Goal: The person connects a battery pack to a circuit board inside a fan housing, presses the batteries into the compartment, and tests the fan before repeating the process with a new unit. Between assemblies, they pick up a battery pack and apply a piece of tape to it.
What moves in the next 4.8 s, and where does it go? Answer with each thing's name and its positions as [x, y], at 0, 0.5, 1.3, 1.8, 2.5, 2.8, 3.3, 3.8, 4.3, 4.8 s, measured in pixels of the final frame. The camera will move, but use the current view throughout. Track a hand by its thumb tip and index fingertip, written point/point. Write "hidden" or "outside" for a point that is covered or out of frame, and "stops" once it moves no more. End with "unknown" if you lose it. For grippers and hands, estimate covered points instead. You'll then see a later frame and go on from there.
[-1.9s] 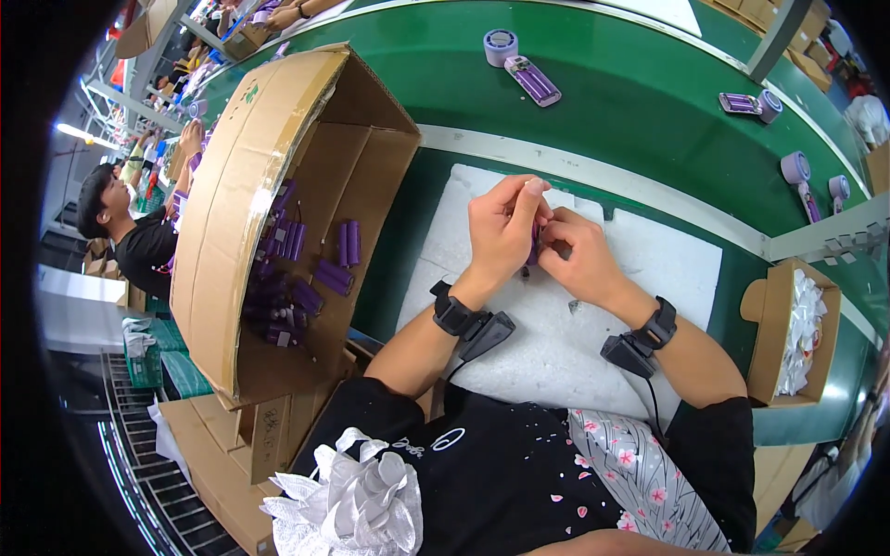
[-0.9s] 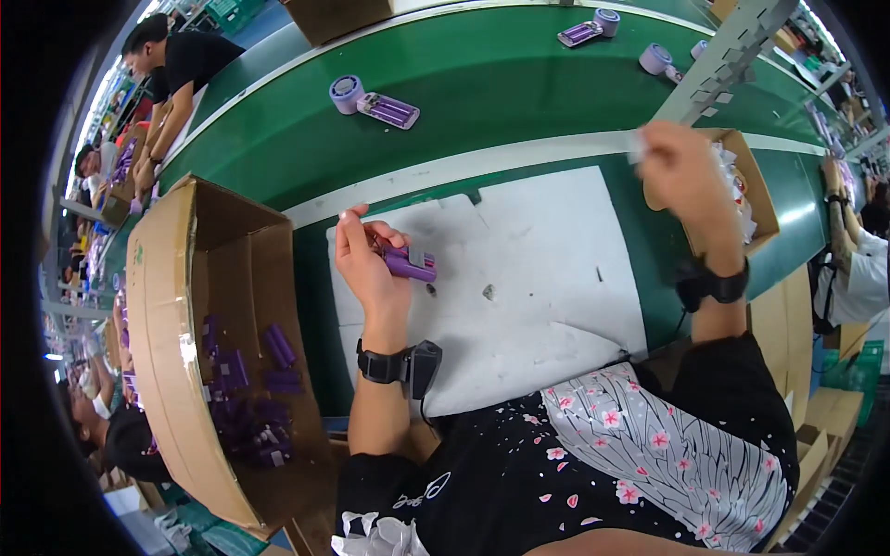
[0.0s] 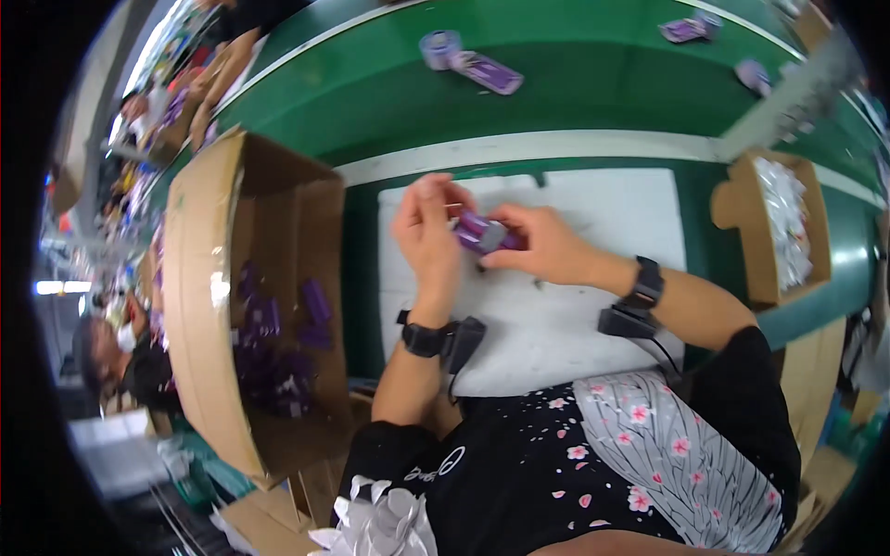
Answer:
purple battery pack with wires: [488, 235] [485, 228] [492, 216] [498, 214] [497, 232] [496, 237] [495, 236] [497, 237] [498, 240] [540, 225]
left hand: [422, 182]/[446, 180] [403, 184]/[435, 181] [408, 186]/[437, 185] [417, 182]/[446, 182] [432, 181]/[459, 183] [440, 184]/[465, 185] [439, 180]/[465, 185] [443, 180]/[467, 185] [451, 182]/[471, 184] [466, 184]/[484, 190]
right hand: [487, 266]/[483, 229] [501, 246]/[487, 222] [511, 231]/[494, 209] [511, 233]/[496, 210] [512, 251]/[502, 223] [516, 253]/[500, 220] [516, 254]/[499, 212] [518, 254]/[499, 210] [519, 257]/[498, 211] [553, 244]/[535, 192]

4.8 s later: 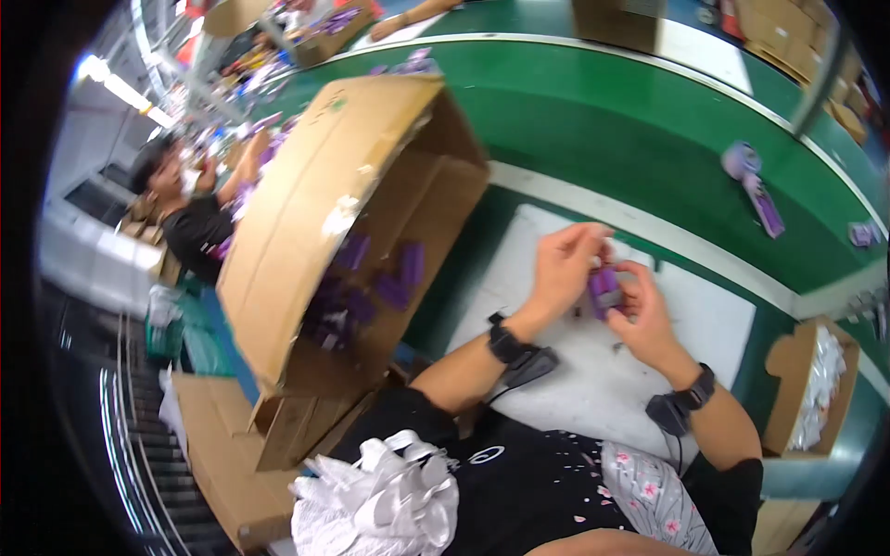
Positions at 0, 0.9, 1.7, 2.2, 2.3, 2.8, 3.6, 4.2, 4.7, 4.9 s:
purple battery pack with wires: [605, 291] [566, 291] [572, 293] [570, 288] [568, 287] [567, 279] [571, 278] [586, 295] stops
left hand: [559, 229]/[570, 240] [547, 228]/[561, 237] [557, 236]/[570, 245] [557, 239]/[568, 248] [549, 233]/[562, 239] [528, 220]/[545, 229] [530, 218]/[549, 229] [574, 255]/[581, 255] [546, 218]/[555, 213] [508, 140]/[500, 126]
right hand: [607, 311]/[610, 260] [574, 314]/[574, 273] [583, 309]/[578, 275] [583, 301]/[577, 271] [585, 300]/[577, 268] [577, 300]/[572, 267] [578, 299]/[574, 265] [567, 304]/[575, 289] [584, 271]/[575, 276] [584, 265]/[574, 268]

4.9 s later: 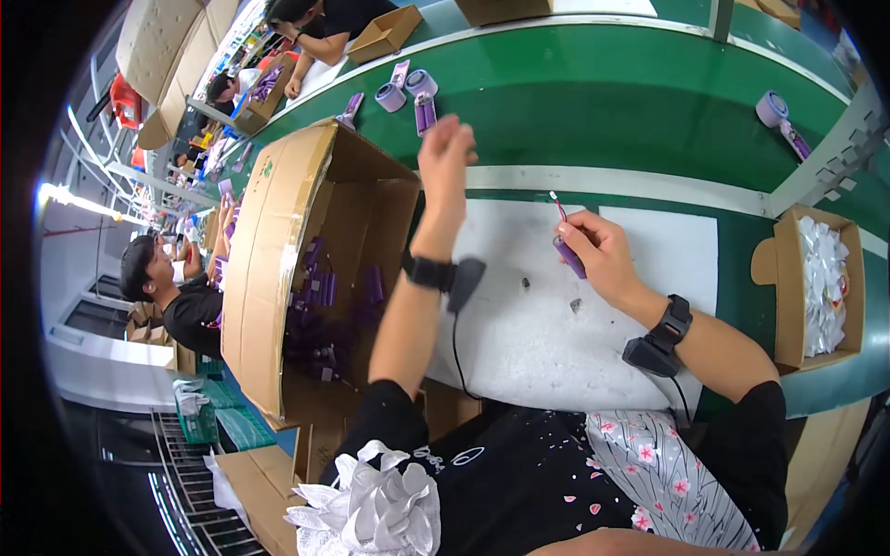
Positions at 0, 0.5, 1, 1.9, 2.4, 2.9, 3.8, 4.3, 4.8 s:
purple battery pack with wires: [570, 256] [564, 235] [551, 219] [662, 301] [679, 319] [670, 309] [682, 296] [678, 304] [678, 303]
lilac handheld fan housing: [396, 82] [390, 77] [373, 55] [632, 282] [631, 267] [629, 274] stops
left hand: [465, 129]/[457, 119] [399, 97]/[383, 87] [386, 68]/[366, 67] [609, 297]/[616, 263] [623, 314]/[620, 299] [625, 306]/[624, 292] [629, 302]/[623, 299] [634, 304]/[633, 278] [636, 305]/[639, 276]
right hand: [561, 228]/[555, 233] [544, 222]/[540, 218] [531, 209]/[537, 218] [632, 311]/[651, 297] [663, 310]/[647, 273] [657, 301]/[647, 276] [657, 290]/[664, 272] [657, 294]/[658, 279] [656, 293]/[657, 278]

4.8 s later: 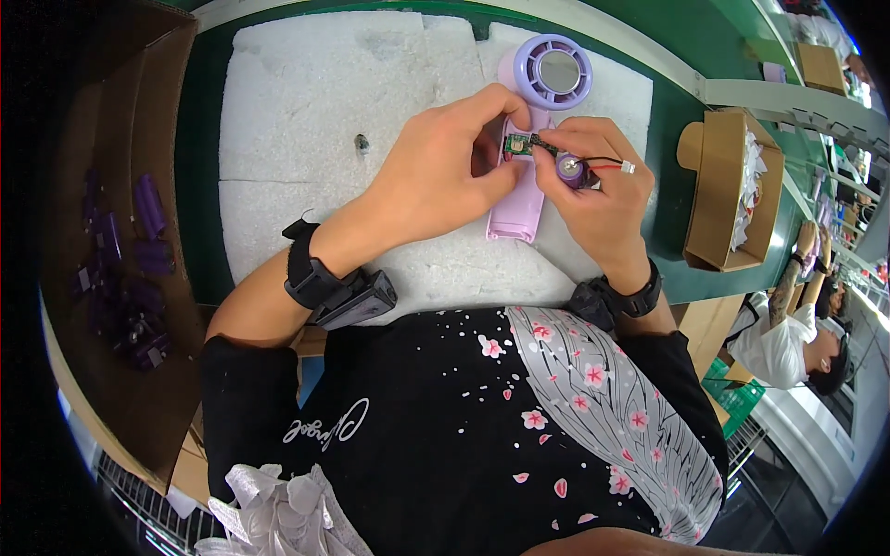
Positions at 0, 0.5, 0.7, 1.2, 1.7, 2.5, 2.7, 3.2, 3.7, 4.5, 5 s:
purple battery pack with wires: [573, 170] [574, 167] [579, 157] [554, 176] [563, 185] [576, 209] [562, 192] [568, 180] [562, 184] [559, 193] [564, 182]
lilac handheld fan housing: [527, 140] [526, 143] [524, 143] [512, 128] [516, 130] stops
left hand: [511, 167]/[517, 129] [506, 144]/[530, 125] [493, 142]/[529, 133] [490, 139]/[515, 122] [506, 160]/[523, 127] [503, 154]/[521, 127] [503, 148]/[518, 125] [493, 159]/[519, 126] stops
right hand: [539, 152]/[545, 134] [541, 150]/[554, 132] [548, 145]/[566, 126] [550, 146]/[544, 142] [525, 172]/[526, 162] [537, 165]/[529, 163] [543, 154]/[540, 147] [529, 168]/[529, 158] [519, 174]/[521, 159] [524, 172]/[527, 163] [529, 165]/[529, 156]

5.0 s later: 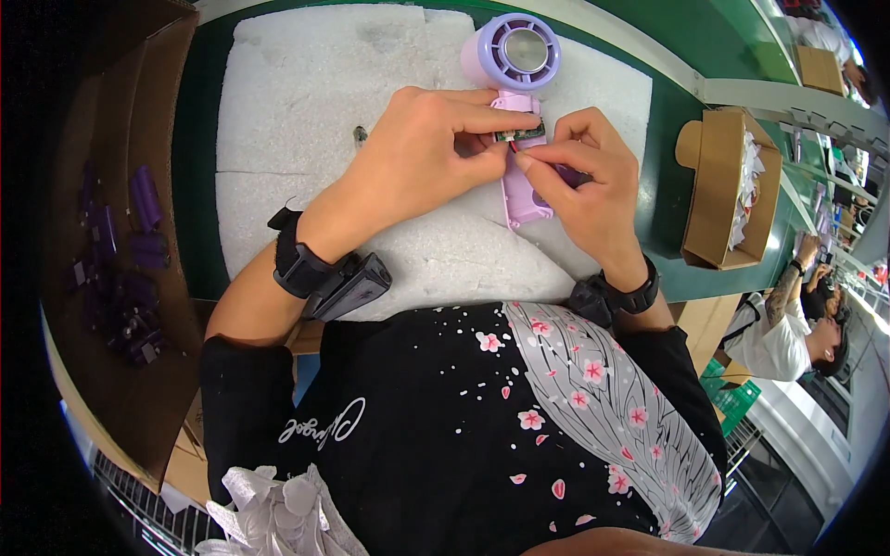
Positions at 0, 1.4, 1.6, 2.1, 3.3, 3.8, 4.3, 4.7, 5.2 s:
purple battery pack with wires: [565, 179] [541, 187] [547, 190] [558, 153] [535, 189] [511, 171] [510, 162] [503, 156] [487, 167]
lilac handheld fan housing: [520, 125] [513, 121] [515, 121] [490, 96] [503, 102] [502, 104] [501, 104] [498, 103] [476, 112]
left hand: [492, 149]/[525, 119] [485, 145]/[522, 120] [486, 141]/[529, 115] [470, 120]/[506, 89] [494, 124]/[519, 97] [484, 122]/[516, 97] [488, 124]/[513, 95] [479, 138]/[507, 94] [476, 163]/[493, 108]
right hand: [529, 162]/[529, 153] [518, 142]/[524, 112] [524, 157]/[534, 103] [548, 179]/[551, 120] [549, 246]/[531, 140] [514, 212]/[518, 147] [514, 205]/[528, 164] [503, 205]/[527, 155] [484, 169]/[506, 141]

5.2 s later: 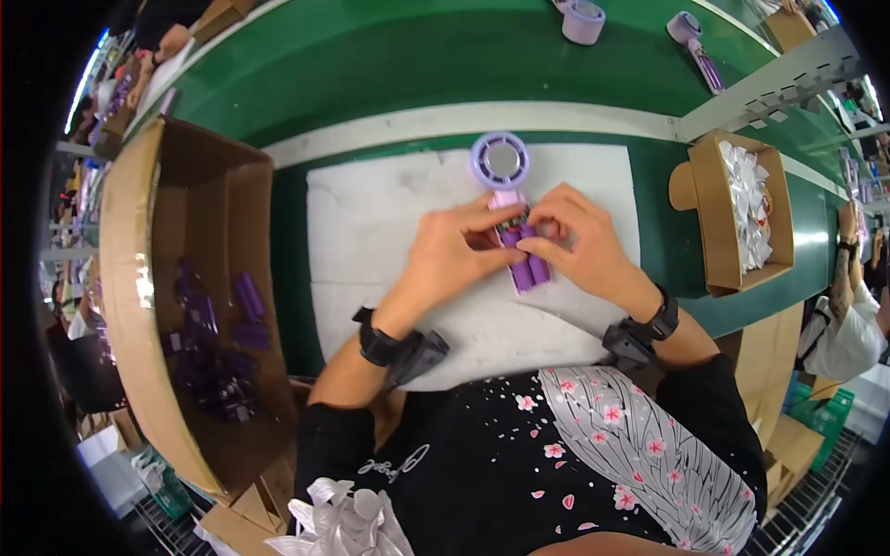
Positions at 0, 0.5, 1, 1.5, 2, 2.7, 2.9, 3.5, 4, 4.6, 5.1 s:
purple battery pack with wires: [526, 259] [532, 265] [574, 232] [514, 31] stops
lilac handheld fan housing: [510, 214] [518, 222] [566, 189] [500, 11] stops
purple battery pack with wires: [250, 296] [250, 296] [250, 296] [259, 276] [240, 254] [451, 152] [435, 143] [468, 150] [476, 155] [477, 168] [483, 177]
left hand: [515, 257]/[521, 209] [520, 259]/[526, 213] [553, 229]/[562, 182] [299, 251]/[269, 225] [255, 242]/[238, 215] [434, 157]/[421, 113] [419, 153]/[403, 109] [457, 175]/[439, 128] [464, 175]/[464, 137] [461, 184]/[466, 145] [464, 200]/[475, 156]
right hand: [522, 261]/[535, 234] [533, 253]/[531, 239] [579, 260]/[562, 207] [487, 212]/[484, 201] [445, 208]/[447, 204] [460, 162]/[464, 135] [461, 162]/[463, 139] [485, 146]/[483, 121] [499, 139]/[492, 129] [498, 141]/[491, 130] [484, 145]/[483, 132]

